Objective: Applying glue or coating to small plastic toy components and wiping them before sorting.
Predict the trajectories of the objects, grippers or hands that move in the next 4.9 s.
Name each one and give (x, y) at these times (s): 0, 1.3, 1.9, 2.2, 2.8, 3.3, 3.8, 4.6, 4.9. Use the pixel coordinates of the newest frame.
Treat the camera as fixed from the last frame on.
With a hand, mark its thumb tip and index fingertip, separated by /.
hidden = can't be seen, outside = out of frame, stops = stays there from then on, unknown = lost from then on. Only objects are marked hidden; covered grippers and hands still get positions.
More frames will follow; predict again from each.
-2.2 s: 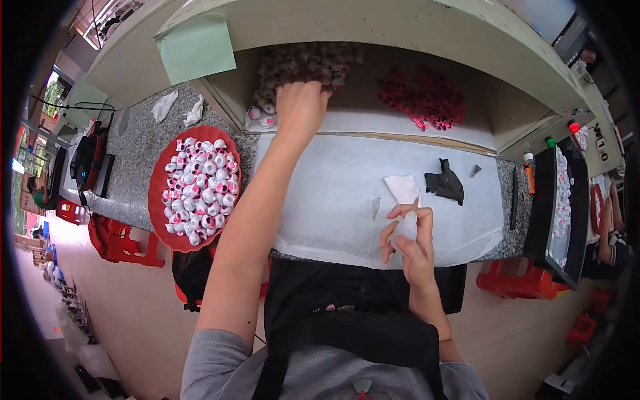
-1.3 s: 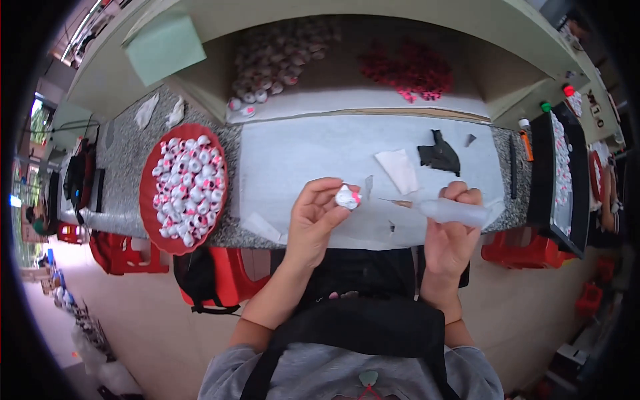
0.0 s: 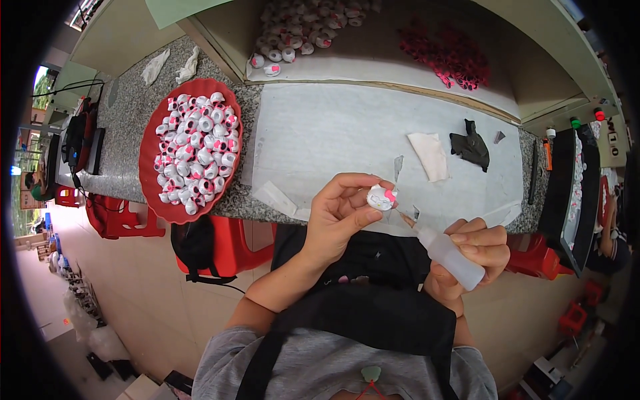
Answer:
translucent needle-tip glue bottle: (452, 258) (451, 260) (450, 256) (466, 196) (413, 47) (444, 163) (431, 202) (416, 212) (416, 211)
white toy head with pink bow: (381, 197) (387, 205) (387, 200) (333, 165) (318, 168) (350, 171) (383, 192) (382, 210) (384, 212)
tiny pink toy sunglasses: hidden hidden hidden hidden hidden (400, 161) (386, 200) (382, 219) (384, 220)
left hand: (380, 213)/(375, 179) (386, 222)/(384, 189) (386, 218)/(389, 191) (336, 184)/(323, 150) (323, 183)/(310, 152) (354, 189)/(346, 154) (380, 205)/(384, 182) (373, 219)/(376, 202) (375, 222)/(376, 205)
right hand: (420, 275)/(465, 250) (426, 275)/(466, 254) (419, 266)/(461, 248) (451, 198)/(479, 185) (407, 53)/(415, 42) (408, 168)/(413, 159) (395, 203)/(404, 196) (379, 226)/(388, 200) (380, 226)/(389, 201)

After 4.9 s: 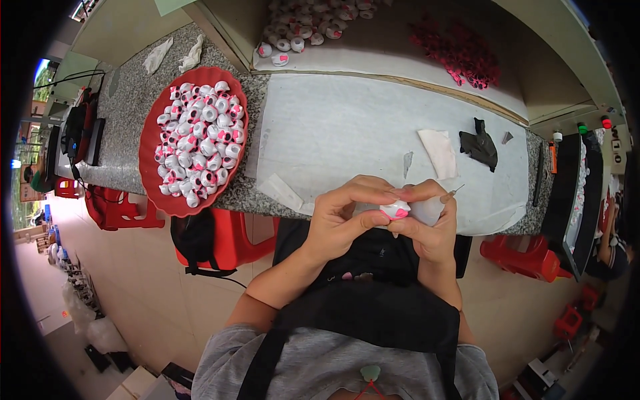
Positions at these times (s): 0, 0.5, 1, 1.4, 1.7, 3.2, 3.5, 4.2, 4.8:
translucent needle-tip glue bottle: (427, 210) (430, 207) (428, 211) (427, 212) (425, 212) (433, 187) (443, 160) (432, 213) (466, 195)
white toy head with pink bow: (395, 209) (399, 205) (395, 204) (395, 206) (393, 206) (372, 183) (379, 186) (387, 188) (376, 196)
tiny pink toy sunglasses: (395, 218) (397, 215) (392, 213) (392, 215) (390, 214) (374, 193) (382, 193) (382, 199) (382, 204)
folded white wiping cloth: (438, 152) (438, 152) (438, 152) (438, 152) (438, 152) (438, 152) (432, 143) (399, 189) (449, 149)
left hand: (385, 219)/(387, 202) (388, 217)/(397, 196) (385, 218)/(391, 194) (385, 218)/(389, 196) (384, 217)/(387, 196) (370, 201)/(371, 177) (377, 201)/(377, 176) (389, 205)/(392, 180) (382, 211)/(382, 185)
right hand: (390, 224)/(400, 199) (395, 223)/(406, 195) (396, 214)/(397, 190) (396, 216)/(397, 191) (395, 216)/(395, 191) (402, 186)/(408, 170) (439, 159)/(447, 151) (407, 200)/(405, 196) (444, 186)/(453, 158)

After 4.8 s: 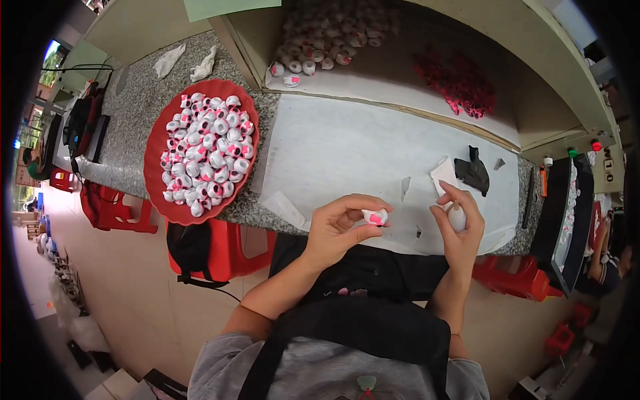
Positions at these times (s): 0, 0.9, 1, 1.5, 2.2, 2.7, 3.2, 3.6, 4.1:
translucent needle-tip glue bottle: (457, 217) (449, 223) (454, 226) (445, 222) (448, 234) (467, 214) (487, 251) (462, 265) (458, 270)
white toy head with pink bow: (375, 217) (360, 216) (368, 213) (220, 176) hidden hidden hidden hidden hidden
white toy head with pink bow: hidden hidden hidden hidden hidden (403, 171) (398, 209) stops
left hand: (379, 231)/(380, 207) (366, 225)/(366, 209) (375, 226)/(376, 207) (228, 187)/(220, 170) (342, 62)/(347, 54) (399, 176)/(405, 158) (397, 224)/(397, 194) (394, 227)/(394, 194) (394, 229)/(397, 196)
right hand: (437, 209)/(446, 183) (430, 219)/(432, 201) (434, 220)/(437, 204) (428, 218)/(429, 202) (430, 230)/(433, 210) (464, 221)/(471, 202) (483, 263)/(498, 234) (438, 281)/(474, 254) (431, 286)/(469, 258)

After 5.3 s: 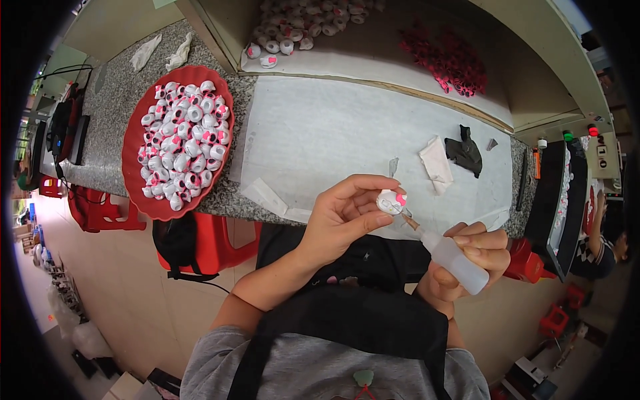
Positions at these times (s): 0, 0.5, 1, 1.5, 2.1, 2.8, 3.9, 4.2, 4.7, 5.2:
translucent needle-tip glue bottle: (457, 262) (448, 262) (466, 230) (432, 63) (438, 62) (426, 70) (451, 208) (432, 208) (431, 212) (424, 226)
white toy head with pink bow: (391, 202) (389, 201) (354, 175) (291, 154) (350, 164) (350, 161) (379, 187) (382, 195) (385, 202) (390, 222)
tiny pink toy sunglasses: hidden hidden hidden hidden hidden hidden (411, 203) (388, 209) (387, 211) (388, 231)
left hand: (387, 220)/(391, 184) (388, 218)/(394, 190) (359, 192)/(355, 159) (297, 170)/(281, 139) (351, 180)/(344, 147) (354, 177)/(347, 145) (376, 202)/(371, 168) (376, 206)/(380, 179) (380, 214)/(384, 191) (379, 237)/(386, 211)
right hand: (426, 280)/(468, 252) (422, 273)/(463, 249) (444, 229)/(475, 219) (432, 68)/(435, 56) (429, 65)/(437, 55) (416, 74)/(426, 69) (420, 208)/(426, 203) (398, 213)/(406, 206) (397, 215)/(407, 208) (390, 236)/(396, 205)

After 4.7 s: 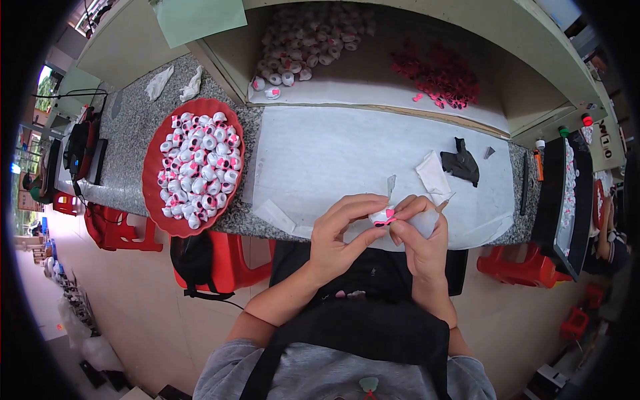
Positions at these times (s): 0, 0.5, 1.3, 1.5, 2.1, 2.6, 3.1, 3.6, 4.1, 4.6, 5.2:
translucent needle-tip glue bottle: (425, 221) (418, 234) (419, 237) (417, 236) (419, 236) (418, 237) (413, 231) (412, 219) (416, 241) (406, 216) (407, 221)
white toy head with pink bow: (381, 215) (386, 232) (386, 240) (384, 239) (386, 237) (386, 234) (381, 228) (384, 220) (384, 243) (377, 210) (375, 220)
tiny pink toy sunglasses: (383, 223) (384, 240) (386, 249) (385, 247) (385, 245) (385, 243) (379, 236) (381, 228) (383, 250) hidden hidden
left hand: (377, 226)/(379, 204) (376, 247)/(381, 222) (380, 256)/(382, 237) (379, 253)/(381, 237) (378, 250)/(385, 227) (377, 249)/(386, 225) (376, 241)/(381, 220) (376, 234)/(379, 211) (380, 253)/(384, 235) (367, 220)/(375, 203) (364, 230)/(370, 212)
right hand: (393, 226)/(402, 219) (387, 245)/(390, 217) (389, 252)/(390, 228) (387, 250)/(389, 227) (387, 248)/(388, 221) (388, 245)/(388, 219) (386, 238)/(386, 215) (386, 228)/(381, 205) (385, 252)/(389, 228) (377, 220)/(381, 203) (377, 230)/(385, 208)

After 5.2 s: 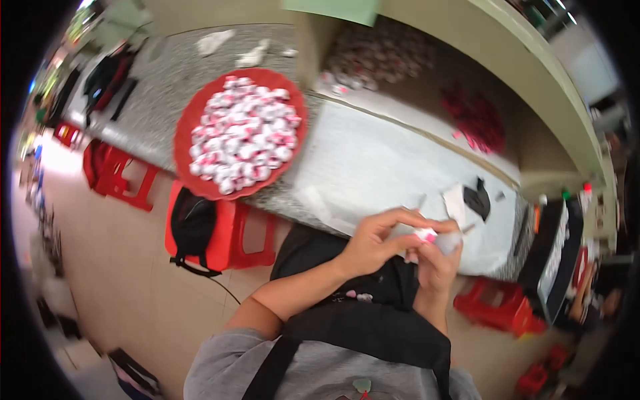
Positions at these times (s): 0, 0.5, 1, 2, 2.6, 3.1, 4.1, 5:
translucent needle-tip glue bottle: (448, 242) (452, 248) (453, 245) (447, 252) (449, 254) (447, 261) (548, 358) (538, 315)
white toy head with pink bow: (425, 235) (431, 241) (433, 256) (427, 237) (429, 240) (427, 249) hidden hidden
tiny pink toy sunglasses: hidden (426, 246) (427, 241) (429, 232) (427, 247) (426, 256) hidden hidden
left hand: (416, 240)/(425, 227) (423, 249)/(434, 230) (431, 264)/(441, 248) (419, 222)/(421, 234) (421, 242)/(429, 231) (421, 253)/(429, 241) (253, 139)/(256, 119) (346, 99)/(350, 71)
right hand: (422, 243)/(432, 227) (430, 251)/(435, 233) (434, 261)/(434, 240) (422, 245)/(431, 230) (426, 253)/(435, 233) (421, 258)/(433, 242) (538, 389)/(535, 386) (555, 328)/(540, 340)

